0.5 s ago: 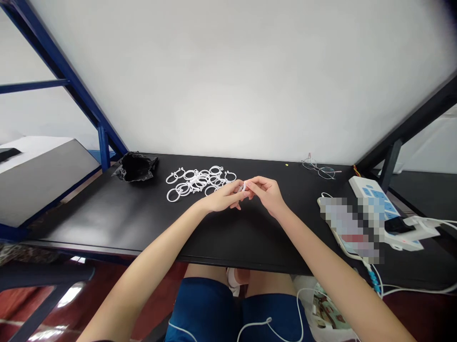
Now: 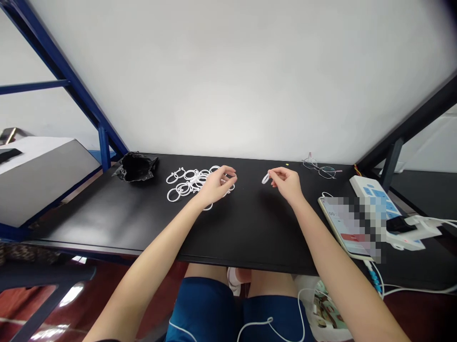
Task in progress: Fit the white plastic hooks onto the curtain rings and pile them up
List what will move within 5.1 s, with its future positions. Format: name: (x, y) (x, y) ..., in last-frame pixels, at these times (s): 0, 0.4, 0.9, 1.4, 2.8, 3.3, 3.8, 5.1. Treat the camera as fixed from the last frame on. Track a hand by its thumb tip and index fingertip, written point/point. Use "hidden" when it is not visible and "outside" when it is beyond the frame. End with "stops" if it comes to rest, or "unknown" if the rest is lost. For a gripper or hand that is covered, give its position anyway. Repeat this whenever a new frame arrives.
white plastic curtain ring: (266, 179) (271, 189) (271, 189) (271, 189) hidden hidden hidden hidden
white plastic curtain ring: (207, 205) (207, 205) (207, 205) (208, 207) (245, 184) stops
left hand: (236, 178)/(236, 174) (228, 189)/(226, 191) (204, 195)/(208, 194) (203, 201)/(205, 197) (250, 189)/(242, 190) (249, 187)/(245, 190) (250, 195)/(252, 184) (250, 190)/(255, 186)
right hand: (268, 170)/(268, 174) (266, 182)/(267, 185) (265, 178)/(267, 181) (267, 176)/(267, 180) (251, 179)/(251, 182) (251, 181)/(250, 177) (249, 188)/(249, 186) (250, 183)/(250, 186)

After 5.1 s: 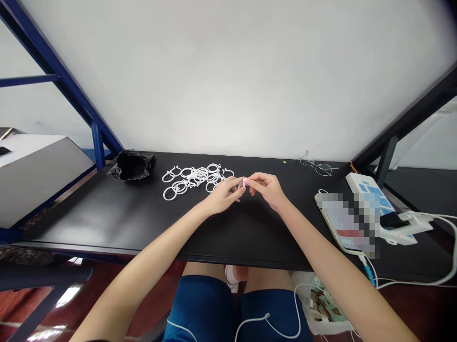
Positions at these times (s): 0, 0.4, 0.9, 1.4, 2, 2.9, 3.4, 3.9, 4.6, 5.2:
white plastic curtain ring: (243, 183) (243, 184) (242, 192) (240, 189) (238, 189) (238, 190) (238, 189) (238, 190) (239, 191) (265, 174)
left hand: (246, 189)/(252, 184) (247, 188)/(250, 191) (245, 184)/(244, 186) (243, 184)/(242, 183) (242, 183)/(241, 182) (241, 184)/(239, 182) (242, 184)/(239, 182) (242, 183)/(237, 182) (242, 183)/(239, 183) (231, 180)/(229, 181)
right hand: (246, 182)/(246, 184) (245, 182)/(246, 185) (245, 183)/(245, 186) (245, 184)/(243, 183) (245, 184)/(243, 181) (244, 184)/(243, 182) (244, 184)/(245, 181) (243, 185)/(245, 183) (242, 184)/(244, 185) (266, 168)/(269, 170)

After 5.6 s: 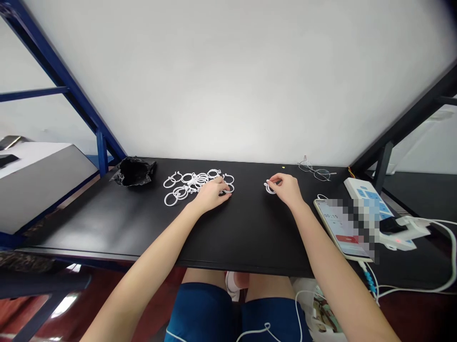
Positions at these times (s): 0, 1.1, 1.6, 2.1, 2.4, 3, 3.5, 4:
white plastic curtain ring: (228, 189) (239, 184) (241, 190) stops
left hand: (229, 193)/(229, 193) (234, 191)/(238, 193) (245, 199)/(242, 200) (246, 197)/(244, 186) (245, 196)/(245, 187) (244, 197)/(244, 186) (244, 197)/(244, 188) (244, 196)/(246, 190)
right hand: (268, 182)/(269, 183) (250, 180)/(246, 183) (244, 190)/(241, 186) (246, 188)/(244, 187) (247, 185)/(244, 186) (246, 188)/(244, 189) stops

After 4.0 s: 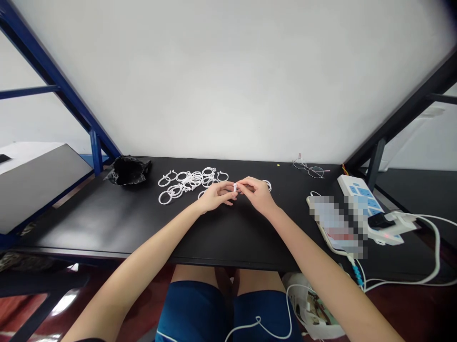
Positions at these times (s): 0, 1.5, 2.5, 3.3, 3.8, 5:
white plastic curtain ring: (235, 188) (268, 170) (262, 182) stops
white plastic curtain ring: hidden hidden (204, 197) (206, 195) (224, 194) (227, 195)
left hand: (237, 194)/(239, 188) (229, 183)/(230, 178) (215, 176)/(216, 176) (208, 195)/(214, 194) (227, 189)/(226, 186) (231, 194)/(232, 189)
right hand: (237, 185)/(234, 187) (273, 162)/(273, 166) (263, 183)/(258, 178) (262, 180)/(260, 177) (250, 178)/(248, 176) (232, 194)/(233, 191)

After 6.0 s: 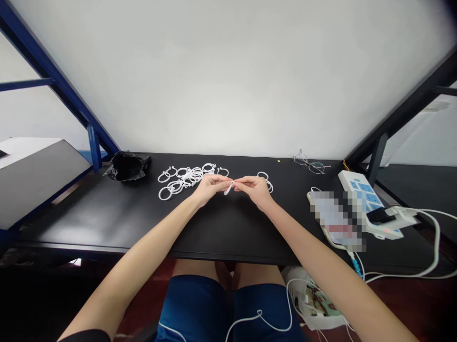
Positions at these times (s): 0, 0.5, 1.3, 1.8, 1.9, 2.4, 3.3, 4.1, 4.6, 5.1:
white plastic curtain ring: (228, 188) (229, 189) (231, 188) (231, 187) (235, 183) (262, 174) stops
white plastic curtain ring: hidden hidden hidden hidden hidden (212, 190) (212, 190) (212, 190) (224, 192) (226, 192)
left hand: (231, 184)/(232, 182) (231, 183)/(232, 182) (231, 184)/(231, 180) (231, 183)/(230, 179) (229, 180)/(229, 177) (221, 173)/(218, 174) (212, 174)/(212, 172) (210, 186)/(214, 183) (221, 188)/(226, 188) (225, 185)/(229, 187)
right hand: (234, 184)/(234, 183) (234, 184)/(234, 184) (233, 184)/(233, 183) (234, 183)/(236, 183) (240, 178)/(243, 178) (265, 169)/(268, 170) (271, 171)/(272, 169) (264, 171)/(265, 171) (234, 195)/(228, 191) (230, 192)/(227, 185)

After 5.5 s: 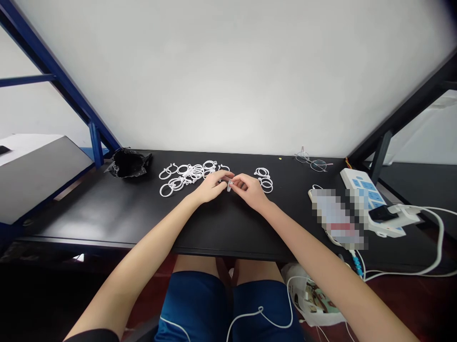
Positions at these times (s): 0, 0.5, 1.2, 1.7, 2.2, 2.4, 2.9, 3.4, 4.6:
white plastic curtain ring: (229, 185) (231, 183) (232, 183) (232, 184) (231, 182) (229, 182) (244, 167) (254, 171) (263, 171)
white plastic curtain ring: hidden hidden hidden hidden hidden hidden (216, 180) (214, 179) (233, 180)
left hand: (227, 184)/(235, 178) (235, 189)/(238, 179) (234, 188)/(241, 175) (234, 189)/(241, 180) (233, 187)/(239, 175) (232, 188)/(235, 174) (227, 182)/(228, 174) (218, 180)/(217, 180) (229, 187)/(231, 184)
right hand: (231, 185)/(230, 184) (233, 182)/(231, 182) (236, 181)/(234, 183) (237, 182)/(236, 186) (238, 180)/(236, 181) (239, 180)/(239, 176) (251, 170)/(251, 172) (258, 171)/(259, 174) (238, 185)/(239, 179)

